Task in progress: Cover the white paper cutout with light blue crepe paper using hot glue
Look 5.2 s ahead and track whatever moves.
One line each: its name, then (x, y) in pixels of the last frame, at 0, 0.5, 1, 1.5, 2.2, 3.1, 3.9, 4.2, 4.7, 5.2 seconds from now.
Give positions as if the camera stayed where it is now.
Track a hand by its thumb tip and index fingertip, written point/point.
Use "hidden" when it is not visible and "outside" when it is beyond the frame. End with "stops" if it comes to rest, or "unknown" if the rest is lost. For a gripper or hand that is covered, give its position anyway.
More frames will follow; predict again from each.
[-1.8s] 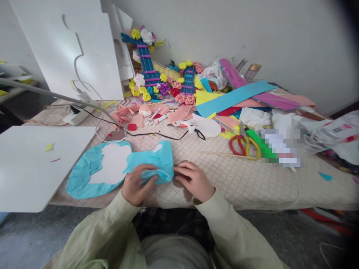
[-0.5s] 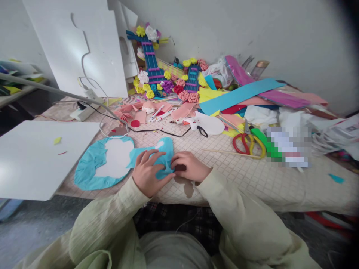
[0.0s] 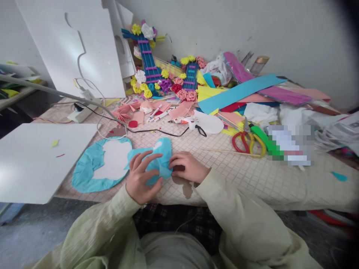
left hand: (163, 177)/(161, 180) (162, 171)/(162, 175) (158, 163)/(155, 168) (159, 158)/(157, 144) (163, 158)/(163, 146) (159, 156)/(161, 153) (161, 156)/(162, 152) (161, 153)/(162, 146) (160, 176)/(164, 167) (148, 178)/(148, 169)
right hand: (171, 175)/(169, 171) (171, 175)/(170, 171) (169, 169)/(171, 171) (170, 167)/(171, 168) (170, 165)/(171, 168) (172, 166)/(170, 165) (165, 164)/(168, 163) (166, 165)/(169, 163) (165, 165)/(165, 159) (166, 165)/(160, 159)

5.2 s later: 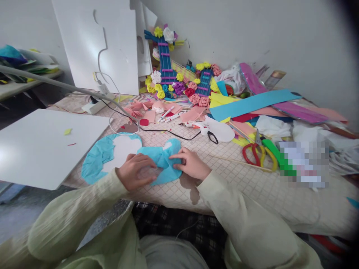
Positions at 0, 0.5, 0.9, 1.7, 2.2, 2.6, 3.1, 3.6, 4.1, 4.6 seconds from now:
left hand: (156, 178)/(157, 169) (166, 178)/(164, 177) (169, 170)/(166, 170) (173, 174)/(171, 163) (174, 168)/(177, 162) (174, 168)/(180, 161) (177, 164)/(175, 164) (172, 165)/(171, 165) stops

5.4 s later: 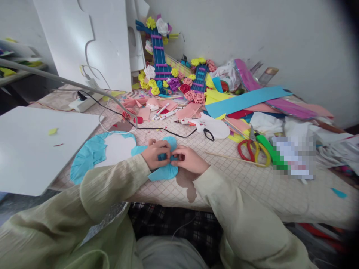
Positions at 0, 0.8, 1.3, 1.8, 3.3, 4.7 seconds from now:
left hand: (170, 161)/(168, 161) (169, 161)/(167, 161) (172, 162)/(169, 157) (164, 156)/(164, 155) (173, 167)/(168, 165) (173, 168)/(168, 158)
right hand: (171, 165)/(169, 158) (169, 168)/(168, 159) (170, 165)/(172, 156) (171, 166)/(173, 157) (173, 164)/(173, 158) (173, 172)/(171, 159)

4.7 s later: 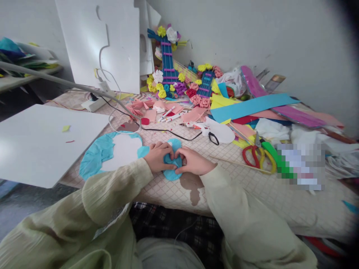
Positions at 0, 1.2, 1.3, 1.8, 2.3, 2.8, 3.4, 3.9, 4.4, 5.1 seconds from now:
left hand: (177, 169)/(172, 160) (177, 169)/(175, 164) (177, 169)/(175, 164) (178, 168)/(175, 164) (177, 168)/(175, 163) (176, 166)/(176, 159) (174, 161)/(174, 156) (165, 172)/(167, 170) (166, 173)/(170, 170) (165, 159)/(169, 158)
right hand: (177, 174)/(175, 160) (179, 168)/(180, 171) (180, 168)/(181, 171) (175, 171)/(180, 166) (178, 172)/(180, 164) (179, 169)/(180, 161) (179, 170)/(172, 166) (179, 170)/(172, 163) stops

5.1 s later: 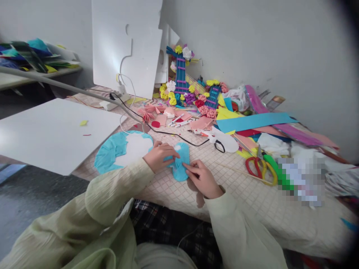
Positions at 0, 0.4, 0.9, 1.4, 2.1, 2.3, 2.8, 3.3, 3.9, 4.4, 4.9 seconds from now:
left hand: (175, 159)/(178, 160) (171, 164)/(181, 162) (179, 171)/(174, 170) (175, 171)/(180, 169) (170, 172)/(179, 173) (171, 175)/(176, 174) (176, 172)/(175, 173) (176, 172)/(179, 167) (171, 163)/(174, 151) (172, 163)/(175, 148) (176, 177)/(173, 175)
right hand: (187, 171)/(182, 164) (187, 171)/(181, 164) (187, 171)/(181, 164) (187, 171)/(181, 164) (187, 171)/(181, 164) (187, 171)/(181, 164) (187, 171)/(182, 164) (187, 171)/(181, 164) (187, 171)/(184, 161) (188, 173)/(185, 166) (195, 171)/(188, 167)

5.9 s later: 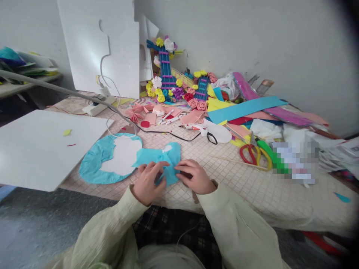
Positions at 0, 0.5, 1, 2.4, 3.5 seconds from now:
left hand: (163, 178)/(170, 168) (163, 178)/(164, 170) (162, 180)/(162, 171) (164, 179)/(164, 181) (170, 171)/(173, 172)
right hand: (177, 174)/(173, 170) (176, 171)/(174, 169) (173, 168)/(175, 169) (171, 167)/(174, 167) (174, 172)/(171, 163)

